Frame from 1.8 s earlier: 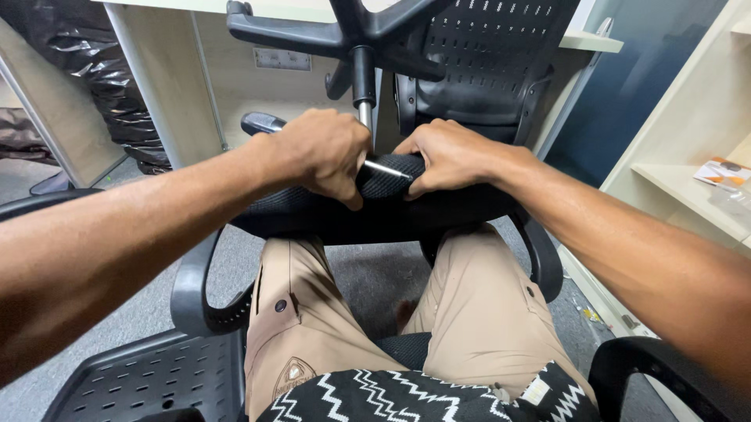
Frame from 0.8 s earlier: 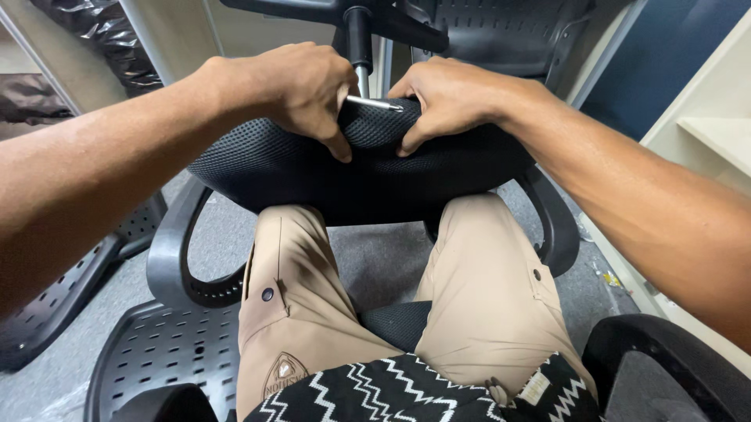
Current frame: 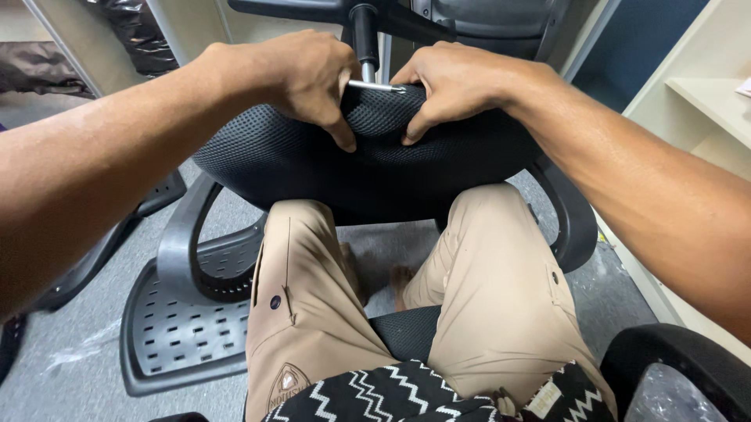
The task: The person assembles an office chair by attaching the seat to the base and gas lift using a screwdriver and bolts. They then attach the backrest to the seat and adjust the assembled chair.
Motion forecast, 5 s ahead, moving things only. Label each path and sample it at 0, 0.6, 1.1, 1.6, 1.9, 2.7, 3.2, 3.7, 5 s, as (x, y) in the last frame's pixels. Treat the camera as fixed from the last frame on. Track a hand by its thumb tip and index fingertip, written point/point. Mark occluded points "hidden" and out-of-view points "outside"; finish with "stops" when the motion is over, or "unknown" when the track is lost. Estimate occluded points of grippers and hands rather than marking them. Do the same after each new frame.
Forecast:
black office chair seat with armrests and base: (373, 168) (382, 169) (386, 180) (385, 197) (386, 213) (390, 232) (388, 237) (388, 242) (359, 224)
screwdriver with black handle: (331, 81) (336, 89) (330, 97) (332, 112) (335, 130) (345, 159) (342, 168) (340, 171) (244, 244)
left hand: (343, 147)/(333, 104) (351, 159)/(336, 119) (357, 165)/(335, 127) (356, 176)/(336, 139) (358, 188)/(342, 151) (364, 209)/(345, 181) (362, 215)/(346, 193) (358, 219)/(341, 197) (261, 248)/(246, 240)
right hand: (416, 141)/(397, 105) (418, 146)/(400, 113) (415, 147)/(395, 120) (412, 163)/(388, 134) (412, 176)/(390, 148) (411, 201)/(393, 178) (406, 207)/(392, 185) (403, 212)/(389, 188) (377, 187)/(367, 151)

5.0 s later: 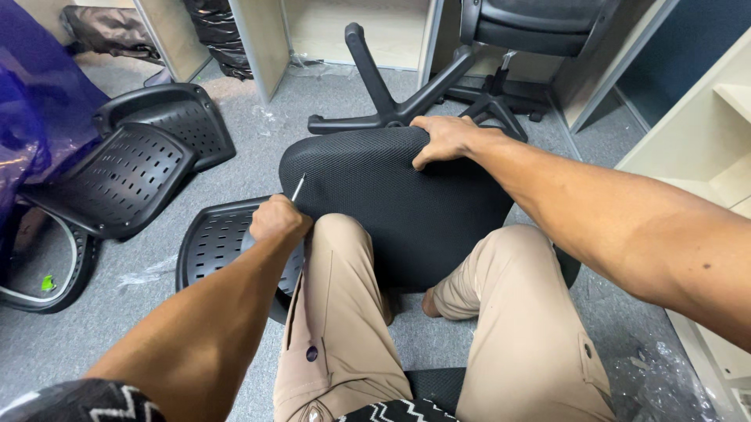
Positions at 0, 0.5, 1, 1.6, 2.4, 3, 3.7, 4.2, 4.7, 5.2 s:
black office chair seat with armrests and base: (397, 205) (398, 203) (402, 202) (406, 204) (408, 198) (408, 196) (415, 180) (412, 174) (437, 179) (428, 178)
screwdriver with black handle: (283, 213) (266, 212) (267, 213) (266, 213) (259, 209) (256, 204) (264, 164) (256, 151) (296, 291) (298, 270)
left hand: (299, 219)/(285, 210) (277, 220)/(266, 209) (277, 217)/(267, 209) (278, 217)/(267, 208) (283, 211)/(265, 208) (285, 208)/(263, 207) (293, 172)/(275, 170) (298, 155)/(262, 155) (327, 256)/(314, 281) (334, 245)/(318, 258)
right hand: (418, 169)/(412, 130) (421, 167)/(417, 122) (501, 202)/(515, 135) (541, 225)/(573, 192) (541, 191)/(552, 169) (548, 189)/(556, 168) (555, 156)/(561, 142) (552, 137)/(559, 128) (548, 117)/(554, 95) (556, 128)/(564, 109)

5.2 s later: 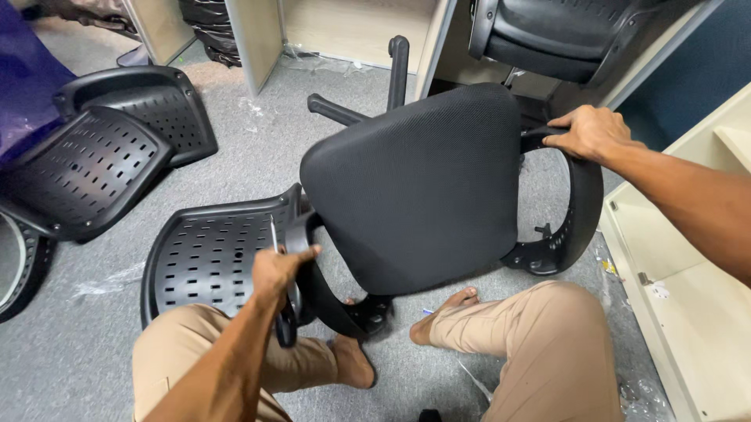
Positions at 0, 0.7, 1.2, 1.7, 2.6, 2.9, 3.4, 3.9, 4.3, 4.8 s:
black office chair seat with armrests and base: (417, 188) (409, 186) (414, 190) (410, 180) (407, 179) (405, 198) (410, 198) (408, 200) (415, 202) (423, 198)
screwdriver with black handle: (279, 275) (230, 160) (235, 79) (232, 51) (229, 37) (222, 31) (220, 32) (170, 132) (195, 151) (210, 84)
left hand: (318, 252)/(301, 263) (281, 148)/(244, 162) (285, 88)/(243, 95) (287, 61)/(246, 62) (284, 47)/(254, 55) (284, 51)/(243, 55) (280, 37)/(240, 53) (241, 113)/(198, 117) (259, 141)/(214, 151) (264, 79)/(216, 81)
right hand: (546, 144)/(554, 126) (563, 139)/(566, 134) (575, 143)/(578, 144) (572, 138)/(583, 145) (577, 128)/(583, 132) (585, 132)/(590, 142) (586, 122)/(599, 131) (588, 153)/(624, 107) (593, 231)/(664, 159) (621, 174)/(670, 105)

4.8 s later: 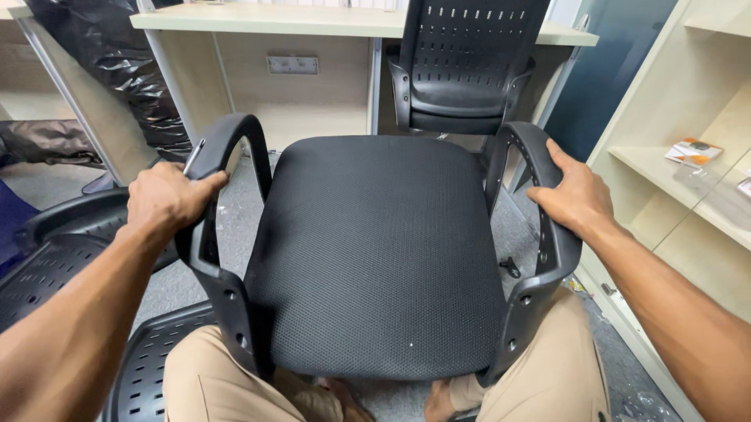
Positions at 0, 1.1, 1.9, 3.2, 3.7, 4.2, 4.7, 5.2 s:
black office chair seat with armrests and base: (378, 249) (383, 253) (383, 245) (382, 233) (368, 227) (378, 229) stops
screwdriver with black handle: (180, 188) (203, 159) (198, 181) (211, 196) (214, 204) (216, 203) (215, 210) (201, 240)
left hand: (226, 176)/(186, 184) (252, 151)/(206, 164) (243, 157)/(199, 177) (240, 161)/(215, 182) (240, 164)/(221, 183) (255, 173)/(223, 197) (226, 163)/(215, 190) (213, 214)/(221, 218)
right hand: (533, 196)/(550, 139) (514, 183)/(520, 148) (532, 188)/(552, 160) (508, 165)/(525, 135) (409, 241)/(420, 220) (398, 254)/(416, 230) (397, 258)/(414, 232) (400, 261)/(415, 235)

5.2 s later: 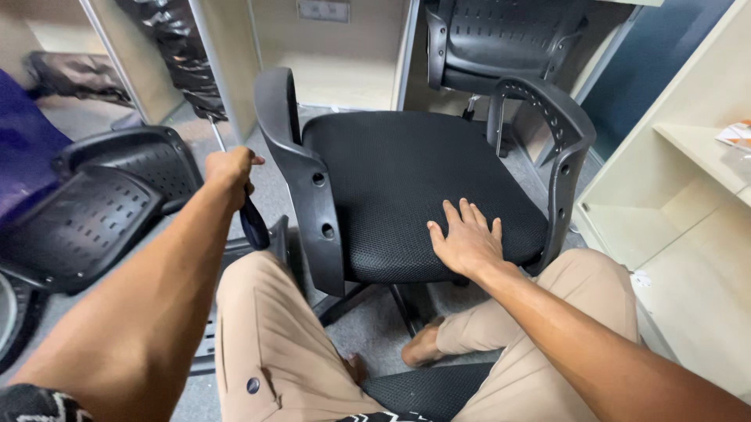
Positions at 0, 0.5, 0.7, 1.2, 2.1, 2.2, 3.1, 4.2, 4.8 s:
black office chair seat with armrests and base: (413, 190) (406, 197) (400, 197) (395, 192) (382, 193) (377, 193) (383, 209) (378, 176) (404, 164)
screwdriver with black handle: (236, 182) (242, 228) (254, 244) (252, 251) (258, 267) (257, 267) (255, 258) (211, 254) (130, 214)
black perforated chair backrest: (223, 287) (223, 287) (223, 287) (227, 277) (238, 289) (241, 288) (259, 237) (221, 274) (190, 240)
left hand: (249, 157)/(257, 162) (252, 212)/(254, 214) (266, 227)/(264, 227) (268, 240)/(262, 235) (272, 267)/(269, 252) (272, 267)/(270, 252) (272, 271)/(275, 257) (235, 253)/(225, 244) (172, 199)/(160, 210)
right hand: (432, 226)/(449, 202) (443, 239)/(459, 211) (446, 243)/(461, 213) (445, 240)/(457, 209) (338, 163)/(345, 138) (329, 156)/(332, 140) (350, 161)/(354, 164) (329, 146)/(327, 138) (330, 138)/(341, 115)

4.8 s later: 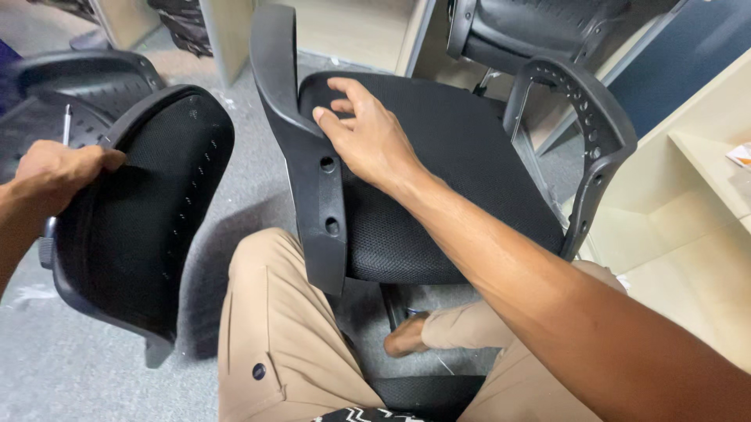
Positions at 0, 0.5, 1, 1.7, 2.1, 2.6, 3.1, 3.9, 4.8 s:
black office chair seat with armrests and base: (428, 173) (481, 187) (561, 260) stops
screwdriver with black handle: (58, 176) outside (181, 16) (502, 61) (511, 118) (516, 150) (454, 113) (254, 54) (353, 7)
black perforated chair backrest: (135, 217) (116, 66) (320, 25) (391, 94) (413, 108) (398, 119) (405, 118) (418, 106) (498, 93)
left hand: (116, 161)/(100, 173) outside outside (515, 109)/(509, 79) (525, 151)/(533, 135) (536, 173)/(546, 161) (502, 152)/(460, 112) (318, 47)/(291, 21) outside
right hand: (320, 112)/(337, 82) (302, 89)/(320, 79) (470, 29)/(370, 49) (515, 121)/(416, 108) (519, 146)/(456, 118) (506, 165)/(440, 137) (603, 163)/(494, 154) (495, 222)/(478, 199) (482, 221)/(469, 211)

